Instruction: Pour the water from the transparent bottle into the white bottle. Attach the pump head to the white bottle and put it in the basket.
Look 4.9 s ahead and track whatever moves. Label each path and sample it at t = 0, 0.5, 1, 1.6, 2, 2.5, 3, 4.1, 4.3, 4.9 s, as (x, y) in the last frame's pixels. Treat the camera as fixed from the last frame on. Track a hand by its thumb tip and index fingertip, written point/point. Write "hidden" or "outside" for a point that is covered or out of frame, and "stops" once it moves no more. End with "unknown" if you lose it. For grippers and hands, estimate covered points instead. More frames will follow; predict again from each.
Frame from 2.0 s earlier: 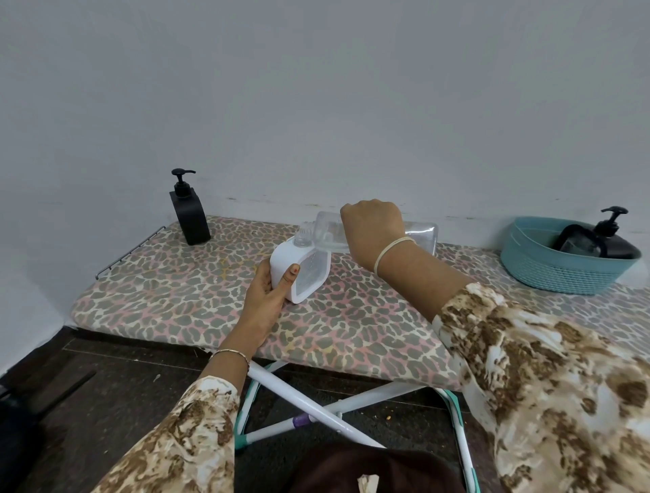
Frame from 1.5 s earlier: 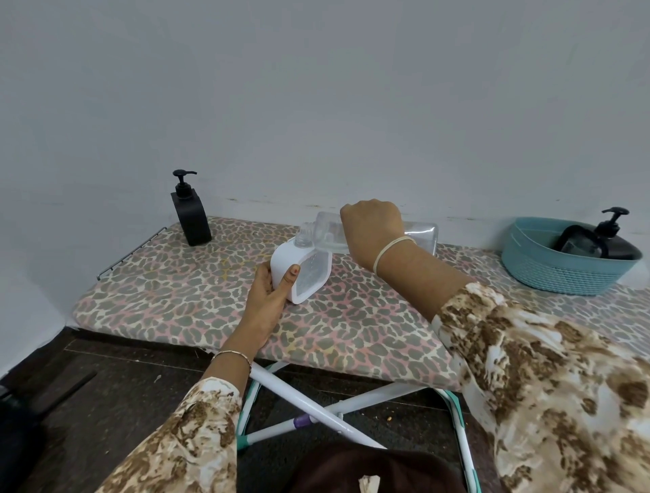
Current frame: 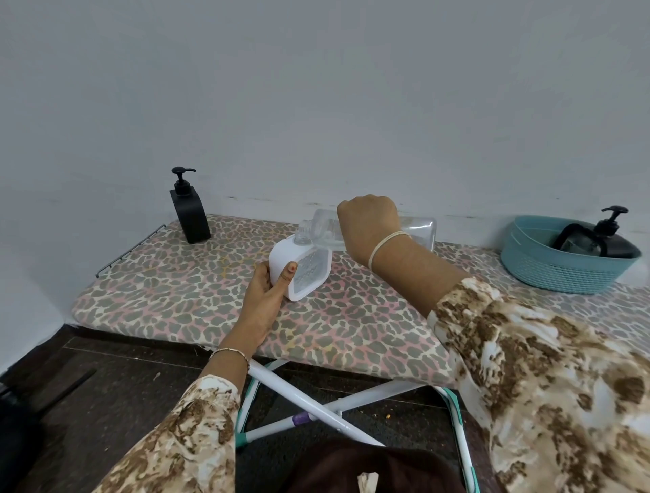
transparent plastic bottle: (368, 232) (366, 243) (372, 254) (379, 241) (381, 241) stops
white pump head: hidden hidden hidden (457, 289) (457, 289) (455, 289) (472, 283) (332, 206) (317, 208) (311, 230)
left hand: (292, 264)/(288, 265) (292, 264)/(287, 264) (294, 264)/(288, 262) (302, 279)/(285, 261) (303, 282)/(286, 263) (307, 290)/(291, 266) (311, 295)/(289, 270) (303, 297)/(284, 264) (305, 293)/(285, 263) (301, 269)/(292, 259)
right hand: (367, 223)/(358, 228) (369, 238)/(363, 238) (355, 260)/(368, 234) (357, 241)/(385, 225) (369, 269)/(405, 235) (452, 296)/(466, 288) (469, 284)/(482, 283) (329, 193)/(334, 196) (316, 197)/(319, 206) (306, 232)/(309, 230)

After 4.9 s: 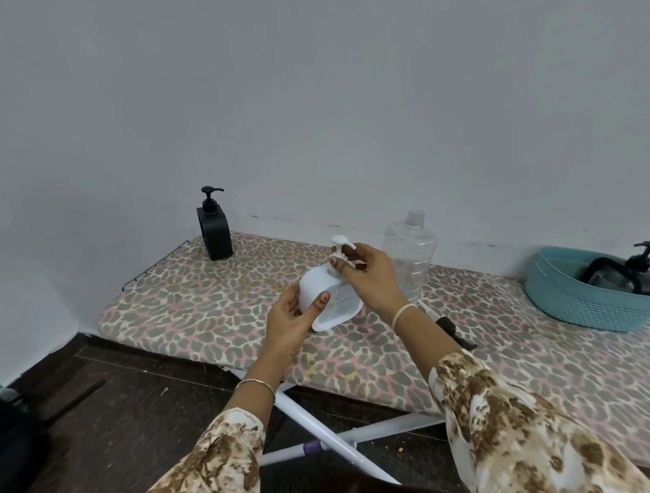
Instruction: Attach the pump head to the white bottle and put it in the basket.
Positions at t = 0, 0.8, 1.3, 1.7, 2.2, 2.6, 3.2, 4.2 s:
right hand: (333, 257)/(335, 254) (339, 258)/(340, 245) (332, 270)/(337, 254) (329, 260)/(334, 251) (329, 262)/(341, 257) (336, 262)/(337, 252) (331, 260)/(344, 255) (327, 260)/(332, 256)

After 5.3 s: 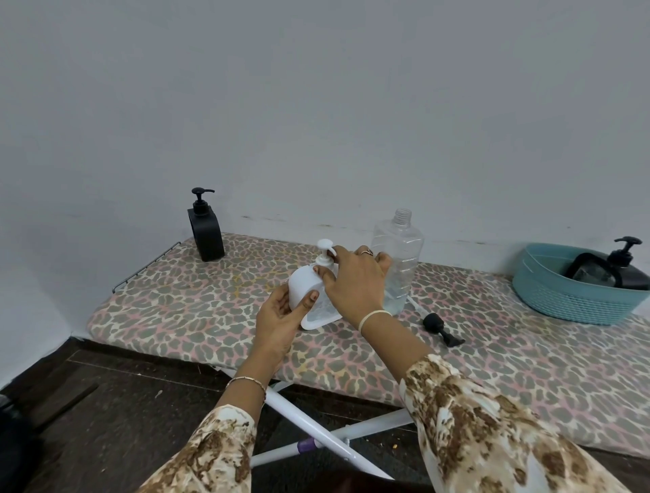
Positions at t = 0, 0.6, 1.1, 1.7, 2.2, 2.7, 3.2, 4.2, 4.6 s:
white square dispenser bottle: (316, 296) (338, 307) (429, 303) (544, 254) (568, 258) (562, 277) (558, 275) (577, 271) (577, 271)
white pump head: (324, 255) (340, 267) (452, 258) (596, 206) (611, 216) (595, 247) stops
left hand: (313, 294)/(306, 283) (327, 299)/(319, 285) (431, 290)/(427, 281) (534, 269)/(521, 251) (557, 308)/(557, 258) (550, 307)/(555, 262) (550, 305)/(554, 263) (518, 305)/(519, 266) (398, 297)/(396, 279)
right hand: (323, 259)/(332, 250) (345, 300)/(350, 265) (450, 300)/(446, 272) (580, 232)/(594, 218) (593, 235)/(620, 227) (579, 263)/(610, 260) (579, 276)/(618, 266) (543, 250)/(551, 271) (413, 276)/(424, 298)

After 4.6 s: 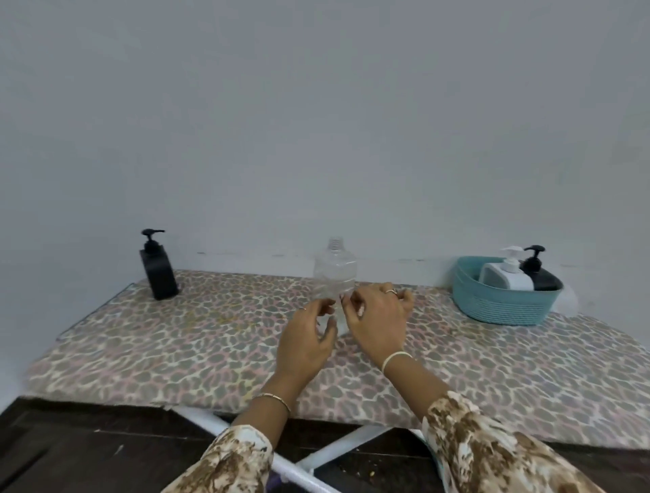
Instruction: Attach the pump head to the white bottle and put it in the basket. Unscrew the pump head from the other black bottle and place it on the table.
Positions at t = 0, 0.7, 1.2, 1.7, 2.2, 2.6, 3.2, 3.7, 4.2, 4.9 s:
black square dispenser bottle: (159, 273) (159, 273) (159, 267) (177, 269) (243, 302) (270, 324) stops
black pump head: (151, 241) (151, 241) (152, 241) (167, 239) (248, 260) (276, 280) (271, 282) stops
left hand: (334, 317)/(333, 301) (188, 287)/(145, 269) (183, 266)/(145, 256) (187, 268)/(163, 255) (245, 305)/(237, 276) (266, 328)/(261, 292) (271, 336)/(246, 287) (271, 339)/(250, 302) stops
right hand: (346, 297)/(357, 316) (250, 310)/(244, 303) (244, 305)/(232, 304) (241, 306)/(233, 294) (239, 266)/(250, 251) (262, 290)/(274, 283) (259, 290)/(270, 285) (261, 296)/(269, 285) (264, 293)/(271, 289) (257, 296)/(279, 265)

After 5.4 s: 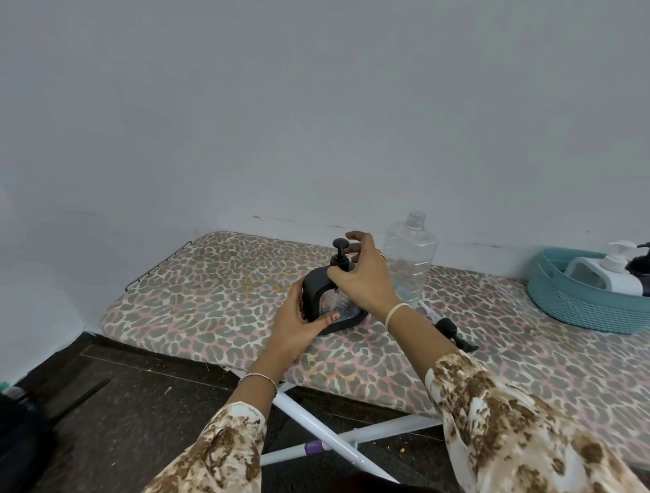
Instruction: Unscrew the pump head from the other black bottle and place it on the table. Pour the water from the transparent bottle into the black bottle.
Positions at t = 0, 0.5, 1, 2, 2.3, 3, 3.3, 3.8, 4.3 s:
transparent plastic bottle: (409, 262) (409, 262) (409, 262) (409, 262) (409, 262) (409, 262) (405, 267) (382, 241) (383, 261)
black square dispenser bottle: (332, 300) (330, 299) (333, 298) (333, 290) (333, 290) (326, 286) (319, 283) stops
black pump head: (340, 254) (339, 253) (356, 242) (508, 305) (492, 323) (488, 320) stops
left hand: (338, 312)/(316, 276) (339, 311)/(317, 278) (339, 311)/(318, 283) (346, 319)/(317, 284) (345, 322)/(318, 287) (338, 314)/(312, 287) (332, 308)/(306, 285) stops
right hand: (326, 267)/(343, 238) (326, 266)/(341, 254) (342, 253)/(347, 254) (489, 299)/(504, 297) (475, 319)/(489, 317) (425, 280)/(466, 259) (379, 268)/(412, 254) (376, 261)/(388, 238) (392, 270)/(375, 240)

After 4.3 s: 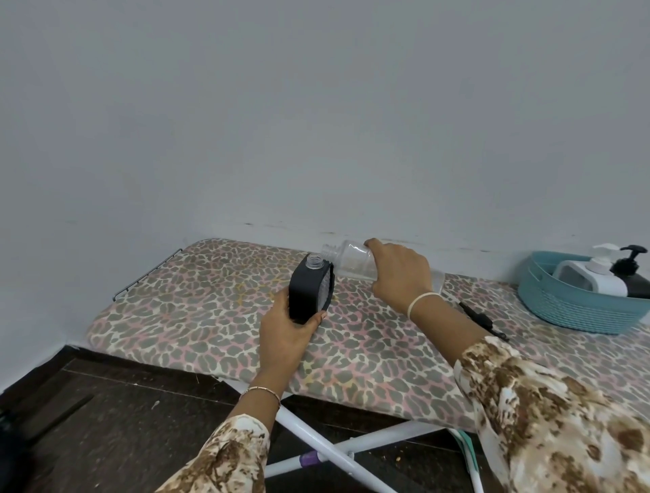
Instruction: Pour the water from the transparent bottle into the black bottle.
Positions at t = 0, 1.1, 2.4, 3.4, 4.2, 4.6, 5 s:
transparent plastic bottle: (378, 266) (377, 259) (379, 255) (378, 253) (378, 251) (378, 250) (379, 256)
right hand: (387, 275)/(370, 245) (384, 254)/(365, 242) (380, 253)/(362, 238) (378, 249)/(360, 235) (375, 251)/(359, 233) (375, 251)/(359, 233) (378, 255)/(363, 241)

